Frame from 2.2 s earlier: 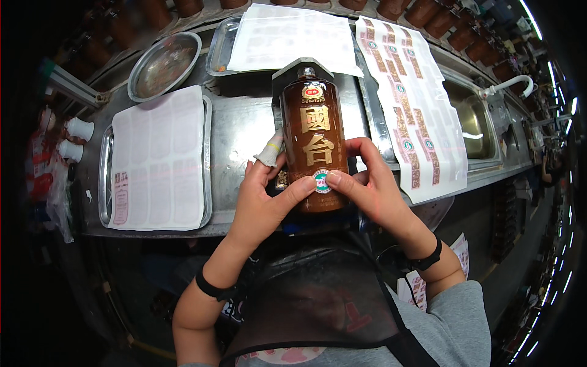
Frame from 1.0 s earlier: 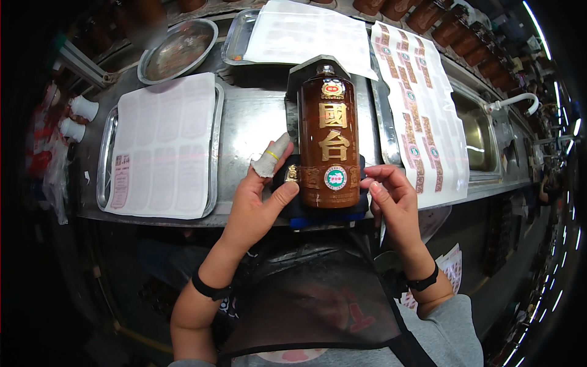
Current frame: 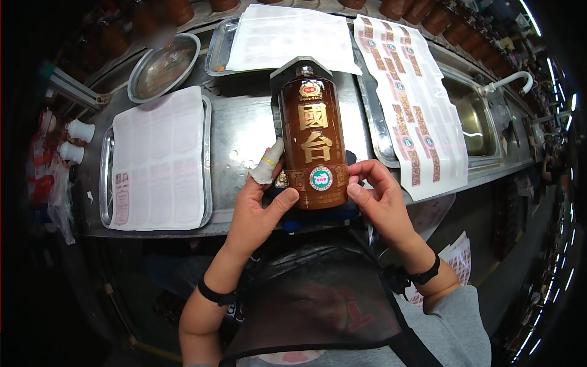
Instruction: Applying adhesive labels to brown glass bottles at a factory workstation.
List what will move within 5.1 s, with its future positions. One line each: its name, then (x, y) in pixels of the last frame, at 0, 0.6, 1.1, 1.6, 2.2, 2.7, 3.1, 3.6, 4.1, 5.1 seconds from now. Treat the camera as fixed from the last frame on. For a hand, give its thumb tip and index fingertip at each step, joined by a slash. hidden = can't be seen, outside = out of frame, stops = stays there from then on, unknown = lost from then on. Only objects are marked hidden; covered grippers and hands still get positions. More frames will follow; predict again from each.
blue squeegee: hidden hidden hidden (351, 179) (377, 172) (344, 229) (303, 210) (339, 169) (369, 181) (367, 229)
left hand: (298, 192)/(277, 147) (300, 190)/(284, 152) (303, 193)/(279, 147) (307, 191)/(276, 141) (316, 191)/(283, 140) (305, 190)/(284, 144) (282, 197)/(269, 160) (291, 209)/(282, 168) (327, 212)/(322, 170) (321, 196)/(282, 133)
right hand: (341, 189)/(346, 170) (340, 190)/(349, 169) (342, 187)/(348, 169) (349, 168)/(355, 149) (364, 165)/(373, 148) (344, 230)/(329, 221) (309, 240)/(291, 230) (327, 169)/(332, 156) (367, 167)/(379, 160) (371, 230)/(359, 207)

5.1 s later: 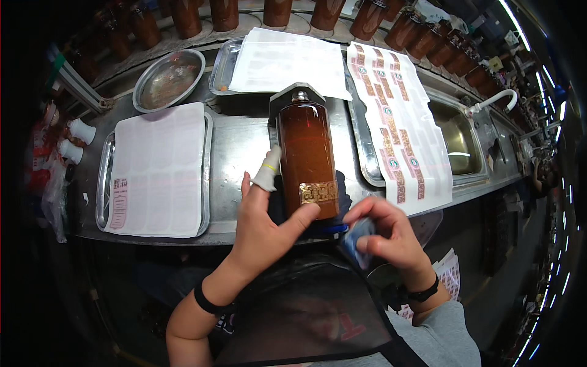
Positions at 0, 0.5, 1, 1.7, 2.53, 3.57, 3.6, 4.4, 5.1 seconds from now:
blue squeegee: (357, 240) (358, 200) (330, 218) (358, 200) (303, 201) (342, 232) (342, 232) (343, 231) (338, 227)
left hand: (315, 209)/(283, 151) (309, 192)/(279, 150) (305, 192)/(282, 151) (310, 185)/(284, 147) (293, 182)/(285, 148) (311, 188)/(281, 153) (312, 188)/(282, 153) (315, 190)/(280, 147) (307, 187)/(281, 146)
right hand: (360, 241)/(349, 220) (351, 197)/(364, 177) (324, 220)/(328, 208) (346, 197)/(350, 186) (311, 226)/(294, 213) (323, 199)/(343, 195) (323, 199)/(343, 195) (324, 190)/(344, 188) (315, 200)/(346, 190)

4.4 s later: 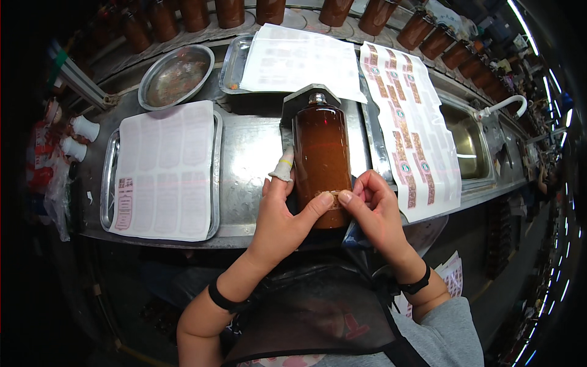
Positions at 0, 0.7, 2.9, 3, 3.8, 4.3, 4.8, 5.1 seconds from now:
blue squeegee: (355, 238) (349, 233) (327, 239) (338, 227) (390, 225) hidden hidden hidden
left hand: (328, 197)/(291, 151) (320, 194)/(292, 150) (309, 237)/(293, 198) (307, 236)/(287, 195) (335, 224)/(299, 157) (320, 221)/(267, 150) (319, 203)/(280, 148) (326, 203)/(282, 150)
right hand: (336, 197)/(356, 195) (328, 207)/(358, 196) (341, 246)/(333, 241) (343, 242)/(335, 236) (380, 193)/(372, 193) (353, 189)/(347, 180) (337, 198)/(346, 184) (337, 190)/(342, 182)

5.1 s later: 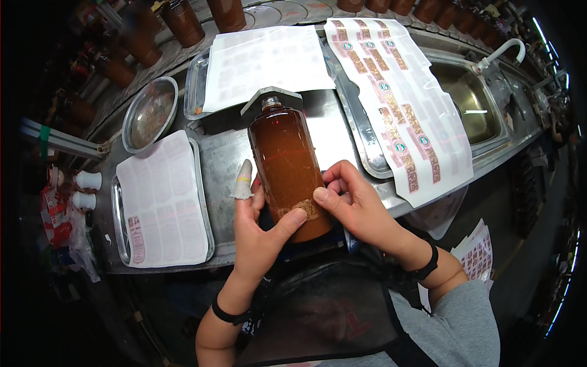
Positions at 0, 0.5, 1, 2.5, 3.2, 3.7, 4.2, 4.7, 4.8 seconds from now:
blue squeegee: hidden hidden (369, 222) (343, 202) (353, 225) (347, 217) (324, 258) (318, 219) (315, 261)
left hand: (302, 212)/(254, 164) (307, 216)/(256, 165) (311, 241)/(249, 169) (305, 227)/(253, 169) (299, 233)/(292, 197) (300, 233)/(298, 202) (303, 238)/(282, 190) (295, 231)/(265, 186) (301, 236)/(272, 189)
right hand: (314, 195)/(324, 183) (312, 208)/(325, 185) (343, 180)/(337, 184) (339, 190)/(349, 178) (345, 228)/(345, 218) (339, 217)/(336, 208) (328, 260)/(325, 258) (326, 229)/(313, 218) (321, 262)/(309, 258)

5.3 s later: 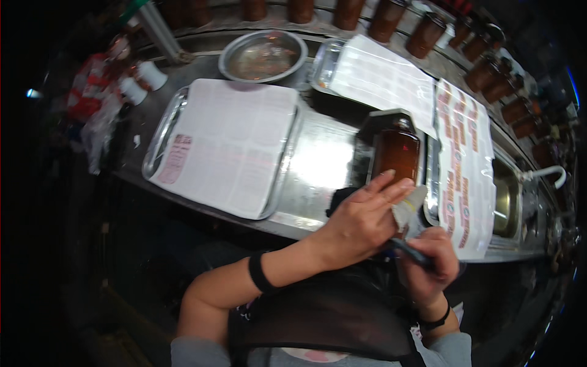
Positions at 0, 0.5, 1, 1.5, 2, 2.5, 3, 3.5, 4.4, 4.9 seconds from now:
brown glass bottle with gold lettering: (396, 167) (392, 185) (392, 185) (392, 185) (392, 185) (392, 185) (392, 185) (397, 184) (403, 180) (400, 180)
blue squeegee: (412, 253) (434, 230) (434, 230) (436, 227) (440, 217) (445, 217) hidden hidden hidden hidden
clear decal label with gold text: (175, 159) (175, 159) (206, 144) (205, 114) (205, 95) (216, 111) (218, 131) (386, 220) (400, 174) (399, 176)
left hand: (392, 237)/(411, 204) (304, 186)/(299, 149) (205, 155)/(204, 143) (201, 96)/(197, 87) (197, 79)/(197, 72) (196, 96)/(196, 70) (200, 119)/(204, 95) (354, 206)/(378, 169) (381, 141)/(385, 97) (386, 212)/(396, 150)
right hand: (404, 244)/(415, 243) (431, 229)/(444, 226) (433, 227)/(446, 224) (434, 224)/(446, 221) (441, 213)/(451, 212) (454, 208)/(460, 201) (428, 227)/(429, 218) (391, 242)/(419, 185) (401, 224)/(417, 182) (396, 207)/(416, 157)

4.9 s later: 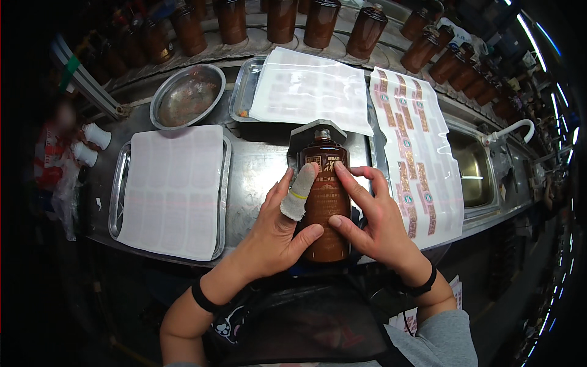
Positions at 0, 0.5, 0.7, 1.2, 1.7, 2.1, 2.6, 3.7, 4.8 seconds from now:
left hand: (321, 230)/(313, 169) (307, 219)/(300, 164) (309, 221)/(306, 166) (318, 223)/(316, 171) (309, 217)/(311, 165) (315, 218)/(311, 168) (314, 220)/(310, 169) (315, 221)/(314, 168) (315, 228)/(306, 173)
right hand: (331, 222)/(340, 167) (352, 206)/(352, 164) (347, 213)/(351, 166) (338, 222)/(338, 173) (345, 212)/(342, 170) (341, 219)/(340, 173) (346, 215)/(346, 170) (344, 214)/(342, 170) (337, 227)/(341, 175)

